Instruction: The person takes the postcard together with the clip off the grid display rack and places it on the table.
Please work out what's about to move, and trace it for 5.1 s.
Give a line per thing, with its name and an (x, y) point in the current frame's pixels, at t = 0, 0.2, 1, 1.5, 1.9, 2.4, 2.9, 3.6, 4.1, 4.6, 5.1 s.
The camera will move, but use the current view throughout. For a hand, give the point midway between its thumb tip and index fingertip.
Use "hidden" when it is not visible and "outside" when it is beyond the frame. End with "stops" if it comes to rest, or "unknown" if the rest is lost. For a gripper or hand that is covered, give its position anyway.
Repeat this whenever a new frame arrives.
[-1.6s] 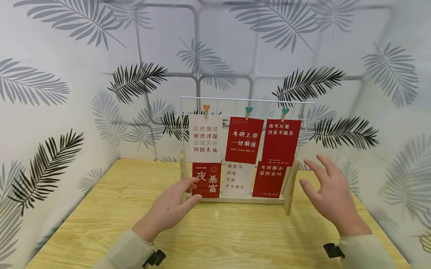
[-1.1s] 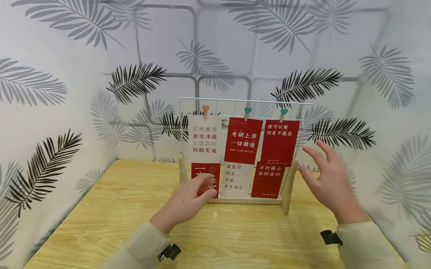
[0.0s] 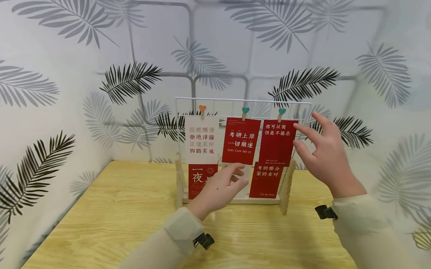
left hand: (246, 170) (249, 167) (256, 161) (258, 158) (259, 154) (261, 150) stops
right hand: (291, 134) (290, 131) (285, 120) (282, 115) (281, 113) (278, 112) (278, 113) (278, 113) (281, 115) stops

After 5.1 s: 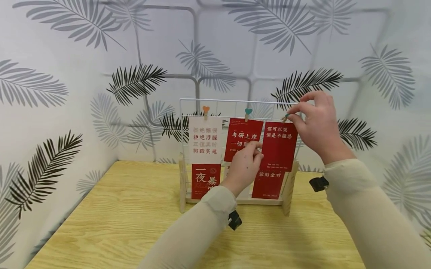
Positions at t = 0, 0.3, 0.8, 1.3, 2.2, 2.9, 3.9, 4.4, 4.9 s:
red postcard reading 你可以哭但是不能怂: (279, 146) (279, 147) (277, 152) (278, 159) (280, 174) (277, 191) (276, 206) (275, 209) (275, 216)
teal heart-shaped wooden clip: (286, 118) (289, 120) (293, 126) (296, 133) (301, 151) (306, 167) (304, 184) (303, 190) (303, 197)
left hand: (261, 148) (261, 150) (260, 154) (260, 161) (262, 173) (261, 188) (260, 202) (259, 204) (259, 210)
right hand: (285, 114) (288, 116) (293, 123) (296, 131) (301, 147) (303, 163) (301, 179) (300, 184) (298, 190)

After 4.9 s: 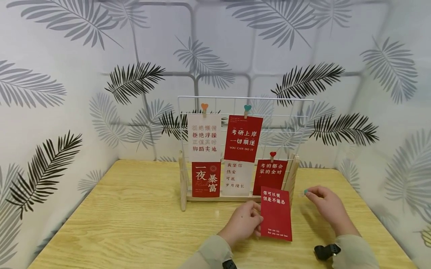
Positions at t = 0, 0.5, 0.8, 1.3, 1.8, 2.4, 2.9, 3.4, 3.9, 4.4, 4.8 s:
red postcard reading 你可以哭但是不能怂: (275, 214) (274, 216) (273, 219) (273, 223) (275, 226) (276, 230) stops
teal heart-shaped wooden clip: (304, 194) (302, 203) (302, 205) (301, 210) stops
left hand: (260, 207) (259, 210) (258, 212) (259, 216) (259, 216) (259, 216) (259, 209) (261, 208) (262, 205) (260, 198) (258, 190)
right hand: (299, 187) (297, 194) (297, 197) (296, 202) (296, 201) (296, 197) (299, 187) (298, 183) (300, 177) (293, 171) (289, 166)

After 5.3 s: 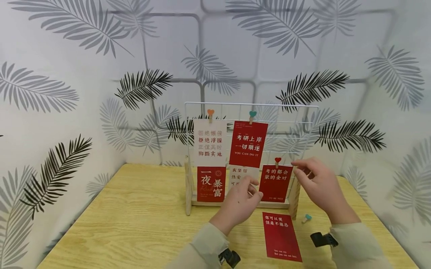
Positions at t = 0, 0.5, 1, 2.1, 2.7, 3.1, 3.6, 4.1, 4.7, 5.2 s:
left hand: (258, 184) (252, 174) (247, 168) (236, 154) (233, 150) (233, 149) (234, 151) (236, 147) (237, 144) (236, 143)
right hand: (288, 164) (283, 157) (279, 152) (264, 125) (255, 115) (253, 113) stops

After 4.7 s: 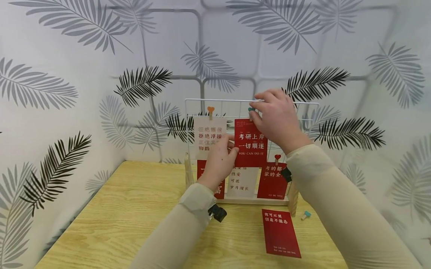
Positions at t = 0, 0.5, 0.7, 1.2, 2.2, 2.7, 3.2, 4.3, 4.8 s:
red postcard reading YOU CAN DO IT: (251, 143) (250, 144) (249, 144) (249, 145) (245, 150) (244, 156) (246, 163) (248, 181) (247, 190)
teal heart-shaped wooden clip: (251, 114) (251, 116) (251, 116) (252, 117) (265, 118) (270, 123) (276, 132) (284, 155) (290, 166)
left hand: (237, 141) (236, 141) (235, 141) (235, 141) (232, 146) (231, 152) (233, 159) (235, 175) (234, 183)
right hand: (249, 110) (250, 111) (250, 112) (252, 112) (265, 114) (270, 120) (276, 127) (284, 151) (289, 162)

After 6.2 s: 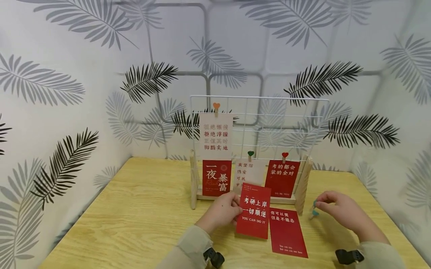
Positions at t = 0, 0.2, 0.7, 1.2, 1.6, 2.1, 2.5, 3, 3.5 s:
red postcard reading YOU CAN DO IT: (253, 211) (254, 213) (253, 217) (253, 220) (253, 223) (254, 226) stops
teal heart-shaped wooden clip: (314, 205) (314, 209) (317, 218) (317, 221) stops
left hand: (241, 202) (242, 204) (241, 207) (239, 212) (241, 212) stops
right hand: (307, 198) (307, 202) (311, 209) (311, 212) (312, 211) (312, 212) (313, 211) (312, 208) (310, 200)

